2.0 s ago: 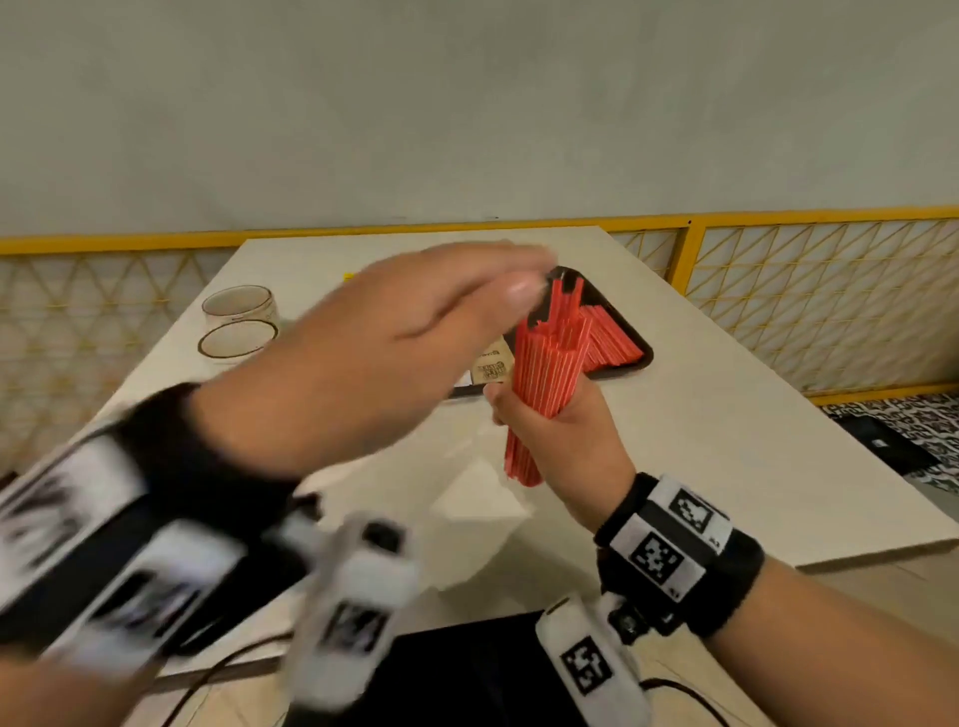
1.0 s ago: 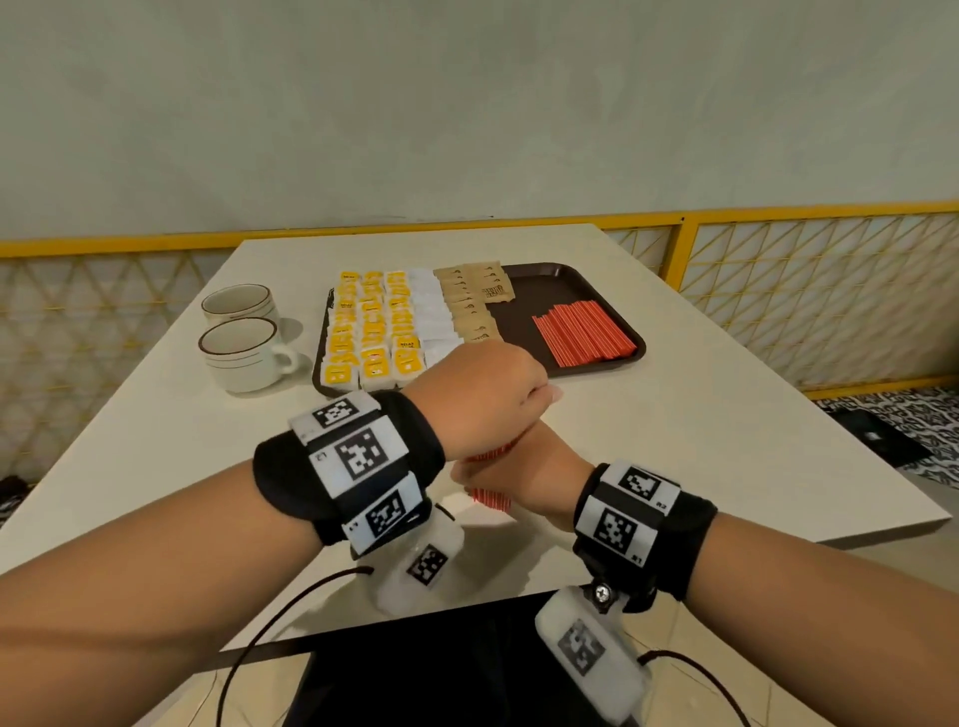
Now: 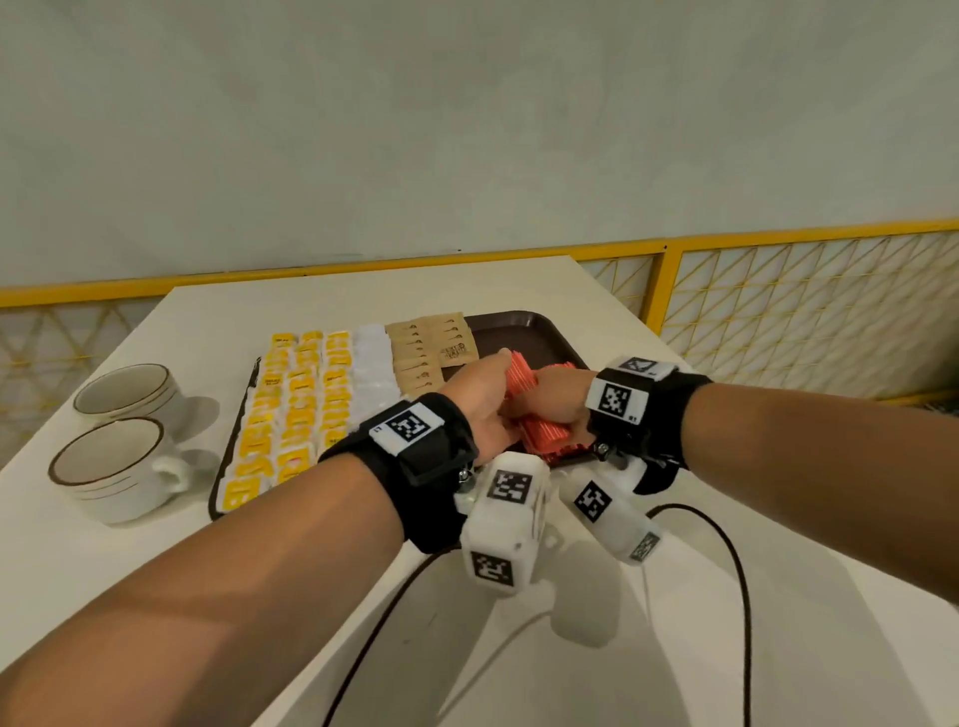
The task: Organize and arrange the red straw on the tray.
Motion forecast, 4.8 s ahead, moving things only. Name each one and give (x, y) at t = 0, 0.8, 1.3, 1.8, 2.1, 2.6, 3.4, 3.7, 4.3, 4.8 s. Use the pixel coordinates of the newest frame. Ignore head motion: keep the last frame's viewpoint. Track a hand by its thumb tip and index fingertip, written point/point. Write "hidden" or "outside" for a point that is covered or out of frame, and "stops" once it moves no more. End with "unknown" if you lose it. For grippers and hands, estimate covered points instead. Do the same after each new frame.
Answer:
bundle of red straws: (535, 408) (536, 428) (540, 416) (539, 417) (520, 416) (517, 415) (525, 424) stops
left hand: (512, 353)/(532, 378) (515, 359)/(518, 388) (512, 361)/(520, 390) (502, 364)/(496, 386) (506, 363)/(511, 390) stops
right hand: (495, 408)/(511, 412) (522, 403)/(523, 401) (557, 381)/(557, 385) (558, 382)/(543, 380) (548, 432)/(534, 434) (539, 460)/(532, 443) (523, 369)/(504, 375) (523, 372)/(498, 371) (505, 374)/(486, 371) (500, 385)/(502, 393)

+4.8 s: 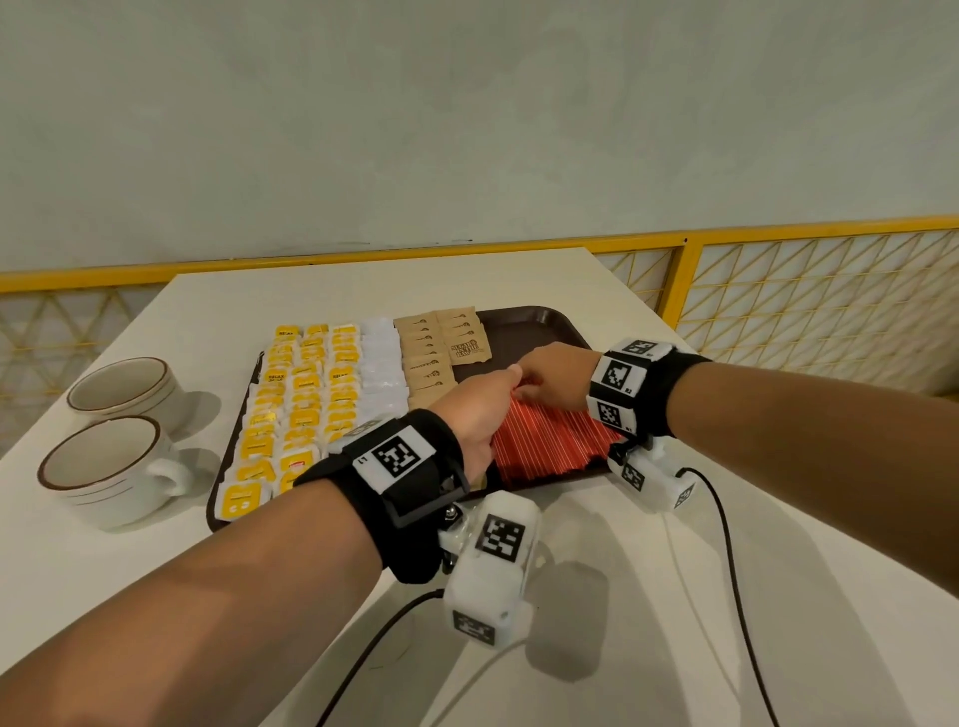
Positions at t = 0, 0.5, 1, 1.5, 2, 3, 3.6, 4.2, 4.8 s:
bundle of red straws: (539, 435) (549, 427) (557, 426) stops
dark brown tray with sachets: (435, 396) (435, 396) (435, 396) (435, 396) (435, 396) (437, 410) (446, 401) (483, 406) (469, 332)
left hand: (517, 366)/(525, 389) (516, 371)/(524, 398) (513, 340)/(495, 362) (522, 363)/(521, 369) (507, 370)/(510, 368) (233, 410)/(244, 415) unknown
right hand: (515, 387)/(516, 395) (567, 364)/(543, 366) (562, 358)/(544, 361) (578, 351)/(547, 347) (587, 354)/(558, 357) (629, 392)/(629, 392) (627, 398)/(635, 398) (670, 402)/(690, 407) (623, 340)/(635, 348)

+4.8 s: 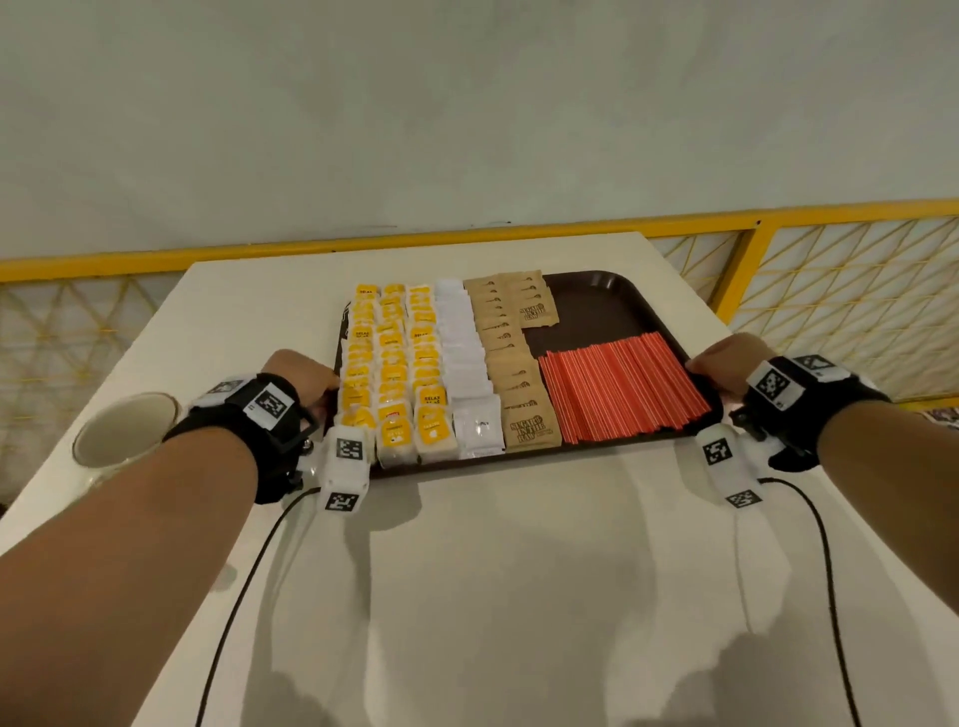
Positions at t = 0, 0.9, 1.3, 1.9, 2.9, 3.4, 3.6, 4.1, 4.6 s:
dark brown tray with sachets: (514, 363) (499, 292) (503, 275) (505, 270) (489, 258) stops
white cup with brown rim: hidden hidden hidden hidden (87, 541) (201, 493) (234, 483) (282, 412) (309, 253)
white cup with brown rim: (129, 433) (129, 433) (129, 433) (129, 433) (144, 436) (175, 426) (193, 414) (204, 390) (215, 243)
left hand: (334, 380)/(328, 385) (348, 351)/(353, 346) (361, 330)/(358, 333) (358, 313)/(354, 320) (130, 476)/(132, 389) (166, 461)/(155, 381) (185, 439)/(154, 416) (167, 429)/(184, 434) (199, 268)/(203, 271)
right hand: (689, 365)/(702, 372) (676, 339)/(671, 346) (665, 312)/(661, 320) (663, 311)/(664, 320) (80, 615)/(125, 480) (238, 517)/(263, 463) (289, 480)/(298, 463) (314, 439)/(318, 468) (325, 282)/(316, 293)

